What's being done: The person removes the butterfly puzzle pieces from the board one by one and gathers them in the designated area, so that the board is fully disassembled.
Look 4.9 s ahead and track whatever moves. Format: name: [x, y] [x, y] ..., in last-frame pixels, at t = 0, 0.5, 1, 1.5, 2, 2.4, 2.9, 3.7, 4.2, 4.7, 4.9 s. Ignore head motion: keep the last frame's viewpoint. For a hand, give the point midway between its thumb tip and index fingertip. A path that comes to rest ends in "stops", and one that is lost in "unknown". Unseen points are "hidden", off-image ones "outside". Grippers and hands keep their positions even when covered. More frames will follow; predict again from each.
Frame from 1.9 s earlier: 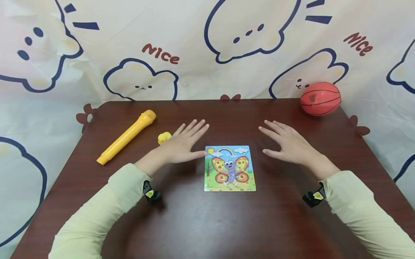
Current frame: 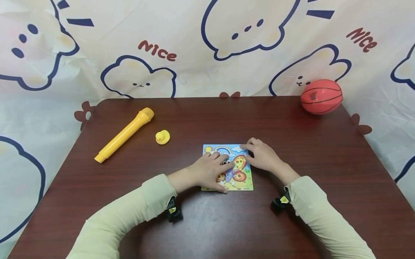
blue and orange corner puzzle piece with cloud: [239, 153] [239, 151] [238, 151] [247, 148] [296, 150] [317, 150] stops
right hand: [239, 152] [238, 149] [237, 148] [247, 143] [295, 145] [316, 145] [319, 143] [288, 138] [242, 156] [239, 162] [239, 162]

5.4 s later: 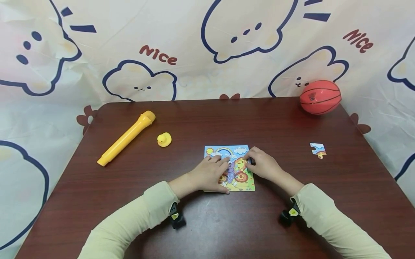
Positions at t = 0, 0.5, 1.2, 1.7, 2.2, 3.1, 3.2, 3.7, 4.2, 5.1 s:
yellow-green wing puzzle piece with purple tab: [241, 165] [242, 164] [244, 163] [278, 160] [316, 164] [326, 167] stops
right hand: [240, 163] [242, 161] [246, 158] [277, 154] [317, 158] [324, 163] [325, 163] [309, 157] [267, 164] [241, 172]

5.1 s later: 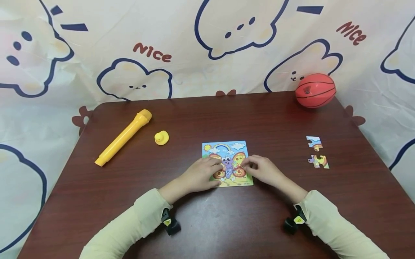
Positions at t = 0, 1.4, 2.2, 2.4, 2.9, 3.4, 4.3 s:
yellow corner puzzle piece with orange wing spot: [241, 174] [241, 174] [240, 172] [241, 171] [264, 171] [301, 175] [329, 184]
right hand: [238, 168] [241, 169] [240, 167] [241, 165] [264, 165] [301, 170] [329, 178]

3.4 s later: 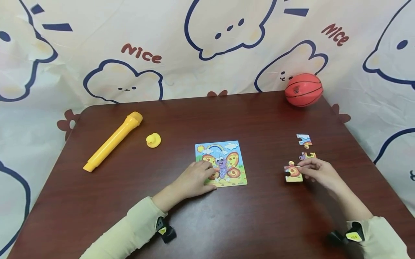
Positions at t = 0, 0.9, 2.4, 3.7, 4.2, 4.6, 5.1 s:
yellow corner puzzle piece with orange wing spot: [293, 173] [320, 180] stops
left hand: [211, 183] [211, 183] [212, 180] [209, 169] stops
right hand: [293, 167] [319, 174] [276, 158] [222, 150] stops

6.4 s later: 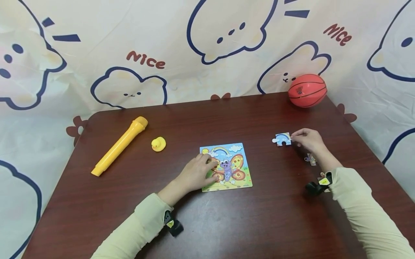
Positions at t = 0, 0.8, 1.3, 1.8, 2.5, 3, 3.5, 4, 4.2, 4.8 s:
purple butterfly face puzzle piece: [224, 165] [224, 165] [224, 165] [224, 165] [224, 165] [224, 165] [224, 164] [224, 162] [227, 159] [264, 157]
right hand: [288, 137] [290, 140] [284, 140] [257, 147] [224, 160] [222, 161] [222, 161] [223, 158] [227, 155] [264, 152]

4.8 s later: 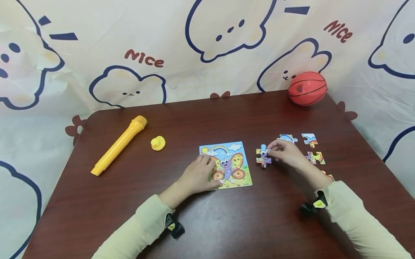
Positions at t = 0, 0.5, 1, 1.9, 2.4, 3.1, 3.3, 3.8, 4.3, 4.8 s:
purple butterfly face puzzle piece: [263, 156] [289, 157] [291, 157] stops
right hand: [263, 151] [288, 153] [291, 151] [288, 152] [288, 152] [242, 159] [231, 168] [226, 174] stops

